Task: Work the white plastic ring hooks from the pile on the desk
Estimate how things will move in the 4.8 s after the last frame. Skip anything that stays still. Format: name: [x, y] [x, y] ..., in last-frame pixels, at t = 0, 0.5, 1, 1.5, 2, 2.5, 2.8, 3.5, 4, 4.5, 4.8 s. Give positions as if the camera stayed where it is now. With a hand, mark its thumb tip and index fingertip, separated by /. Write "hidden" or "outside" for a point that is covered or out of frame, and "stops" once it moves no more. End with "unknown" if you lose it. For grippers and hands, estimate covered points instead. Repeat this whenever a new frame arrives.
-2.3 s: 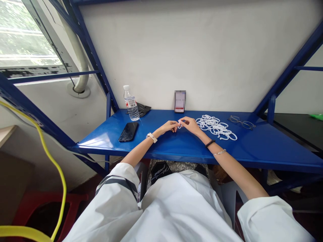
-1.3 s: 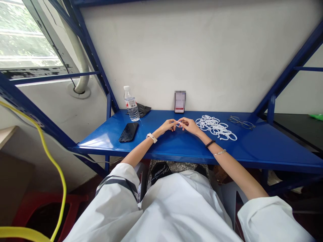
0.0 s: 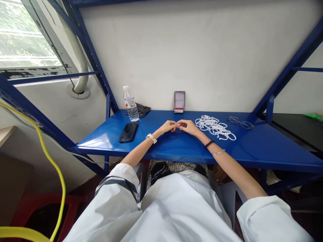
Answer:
left hand: [181, 125]/[177, 129] [179, 122]/[177, 126] [178, 122]/[177, 126] stops
right hand: [177, 126]/[176, 125] [178, 126]/[177, 121] [178, 123]/[176, 122] [179, 122]/[177, 125] [180, 120]/[177, 124] [180, 120]/[180, 123] [180, 120]/[180, 122] stops

